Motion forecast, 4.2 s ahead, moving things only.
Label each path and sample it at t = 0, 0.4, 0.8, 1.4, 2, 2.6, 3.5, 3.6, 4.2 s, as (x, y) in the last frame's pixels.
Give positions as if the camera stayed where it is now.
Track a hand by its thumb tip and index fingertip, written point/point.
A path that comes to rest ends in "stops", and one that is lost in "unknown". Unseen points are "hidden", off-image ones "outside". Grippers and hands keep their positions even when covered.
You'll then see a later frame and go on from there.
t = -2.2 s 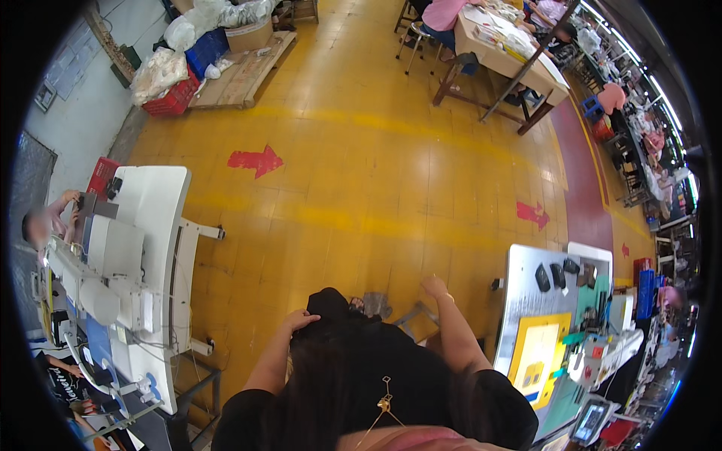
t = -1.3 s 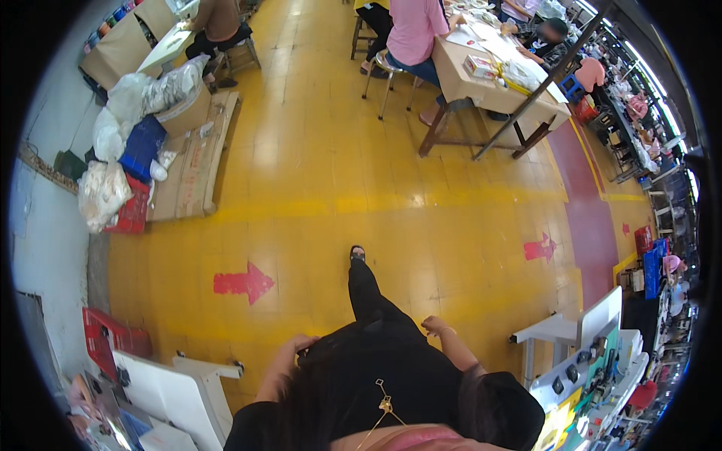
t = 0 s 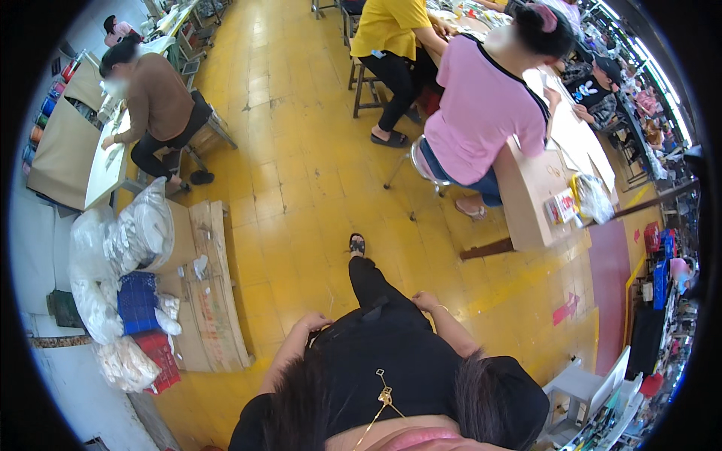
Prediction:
large stack of white cut pieces: hidden hidden (506, 76) (506, 76) (506, 76) (506, 90) (508, 61) (500, 39) outside
left hand: (333, 322)/(324, 324) (293, 238)/(289, 248) (291, 174)/(289, 182) (311, 94)/(310, 100) (313, 93)/(312, 98) (321, 82)/(317, 89) (330, 82)/(326, 88) (336, 80)/(332, 86) (300, 7)/(316, 17)
right hand: (411, 299)/(413, 299) (391, 181)/(395, 182) (391, 82)/(388, 84) (460, 55)/(459, 56) (504, 89)/(500, 92) (508, 95)/(513, 109) (503, 68)/(513, 77) (498, 46)/(506, 55) outside/(314, 6)

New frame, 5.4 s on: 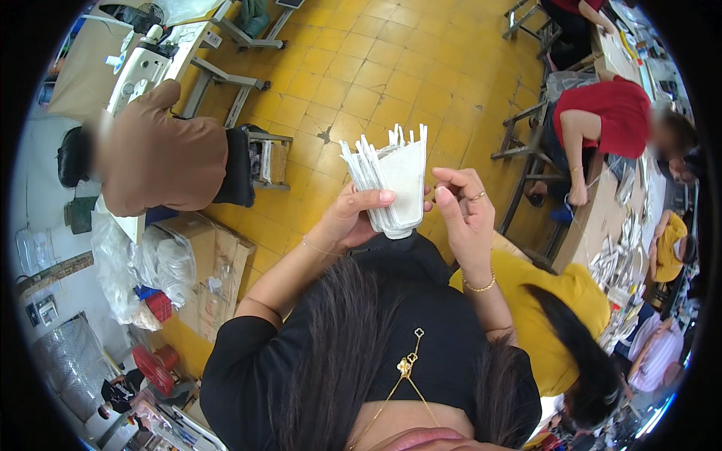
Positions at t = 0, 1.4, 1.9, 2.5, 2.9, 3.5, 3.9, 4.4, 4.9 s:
large stack of white cut pieces: (391, 184) outside outside hidden hidden hidden hidden hidden hidden
left hand: (391, 196)/(411, 168) outside outside outside outside unknown
right hand: (433, 192)/(434, 178) outside outside outside outside unknown

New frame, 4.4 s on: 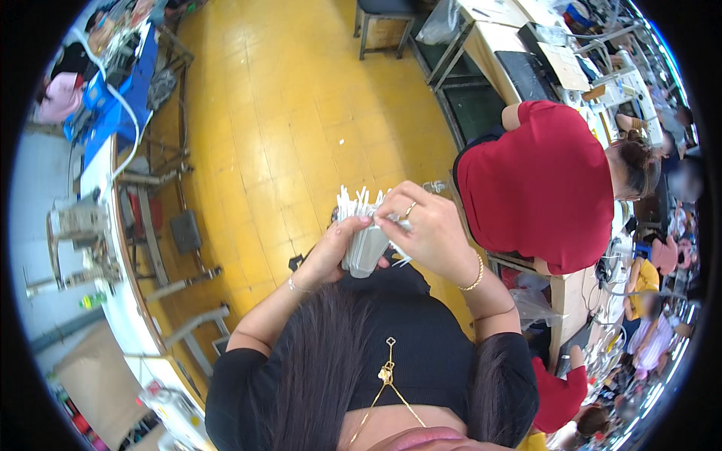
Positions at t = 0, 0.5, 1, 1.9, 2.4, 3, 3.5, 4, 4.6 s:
large stack of white cut pieces: (363, 237) (334, 134) (370, 47) outside outside outside outside outside outside
small bunch of white cut pieces: (399, 244) (361, 148) (419, 44) outside outside outside outside (535, 5) (534, 4)
left hand: (365, 215)/(385, 226) (341, 123)/(353, 137) (366, 33)/(380, 45) outside outside outside outside/(514, 6) outside/(521, 9) outside/(520, 5)
right hand: (386, 219)/(388, 215) (352, 121)/(358, 120) (394, 42)/(397, 39) outside outside outside outside outside/(529, 1) outside/(532, 2)

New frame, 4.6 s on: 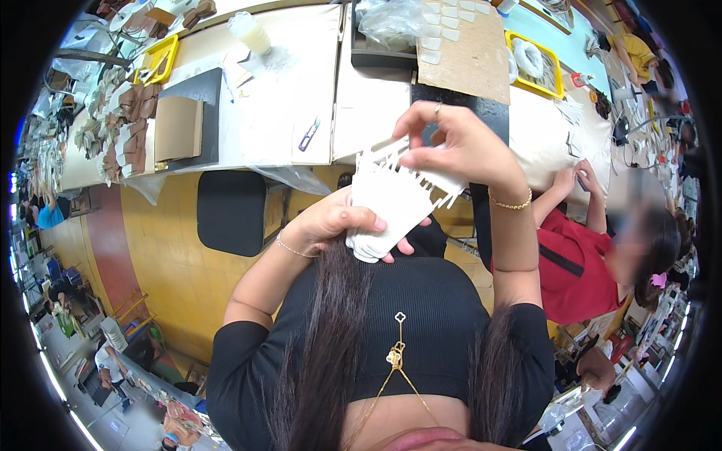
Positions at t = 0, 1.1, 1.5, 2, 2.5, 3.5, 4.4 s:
large stack of white cut pieces: (387, 205) (378, 183) (385, 168) (380, 161) (381, 161) (385, 158) (385, 175)
small bunch of white cut pieces: (442, 180) (462, 138) (456, 129) stops
left hand: (383, 227)/(412, 194) (363, 177)/(397, 170) (382, 168)/(398, 154) (371, 152)/(397, 140) (367, 145)/(399, 134) (365, 160)/(403, 136) (376, 147)/(403, 154)
right hand: (409, 158)/(402, 132) (464, 126)/(477, 122) (424, 143)/(424, 147) (474, 127)/(481, 127) (488, 124)/(494, 123) (470, 132)/(481, 127) (394, 134)/(395, 124)

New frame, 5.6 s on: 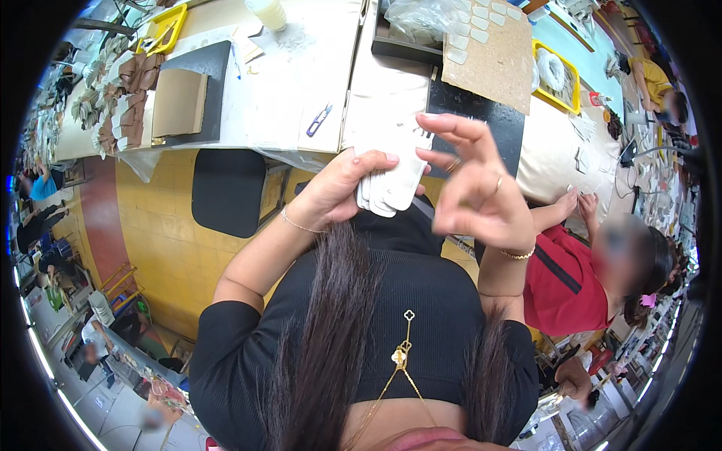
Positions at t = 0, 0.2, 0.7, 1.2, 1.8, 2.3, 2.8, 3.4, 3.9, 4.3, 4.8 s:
large stack of white cut pieces: (395, 169) (391, 186) (389, 183) (388, 185) (390, 184) (391, 186) (386, 186) (397, 194) (395, 193) (395, 201) (395, 206)
left hand: (394, 154)/(413, 146) (386, 161)/(421, 151) (394, 207)/(424, 161) (396, 208)/(425, 162) (396, 207)/(425, 163) (396, 208)/(422, 168) (397, 197)/(413, 164) (401, 208)/(429, 179) (397, 214)/(420, 183) (394, 221)/(422, 188) (389, 234)/(421, 196)
right hand: (442, 239)/(446, 227) (433, 160)/(439, 142) (403, 184)/(409, 144) (403, 178)/(403, 142) (403, 176)/(406, 141) (406, 178)/(404, 143) (403, 176)/(394, 143) (421, 166)/(416, 116) (417, 167)/(403, 122) (420, 167)/(418, 115) (425, 156)/(436, 102)

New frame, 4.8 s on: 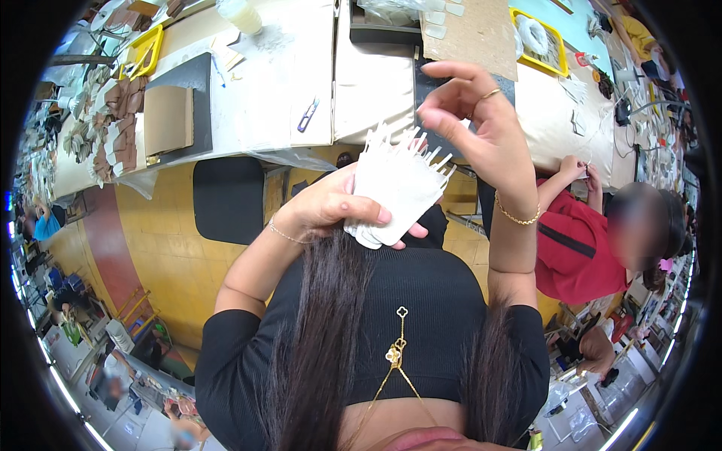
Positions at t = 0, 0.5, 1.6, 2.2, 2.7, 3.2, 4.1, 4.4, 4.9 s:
large stack of white cut pieces: (395, 189) (393, 179) (384, 151) (398, 152) (397, 159) (396, 156) (387, 145) (385, 166) (385, 161)
left hand: (392, 218)/(420, 177) (395, 203)/(420, 160) (389, 174)/(410, 132) (392, 148)/(416, 126) (388, 137)/(414, 140) (394, 137)/(412, 134) (381, 124)/(399, 121) (378, 133)/(410, 126) (399, 186)/(410, 144)
right hand: (418, 132)/(420, 75) (459, 114)/(460, 95) (488, 113)/(493, 119) (461, 102)/(457, 94) (409, 105)/(412, 95) (417, 119)/(424, 110) (433, 162)/(437, 161) (432, 122)/(426, 118) (412, 165)/(403, 135)

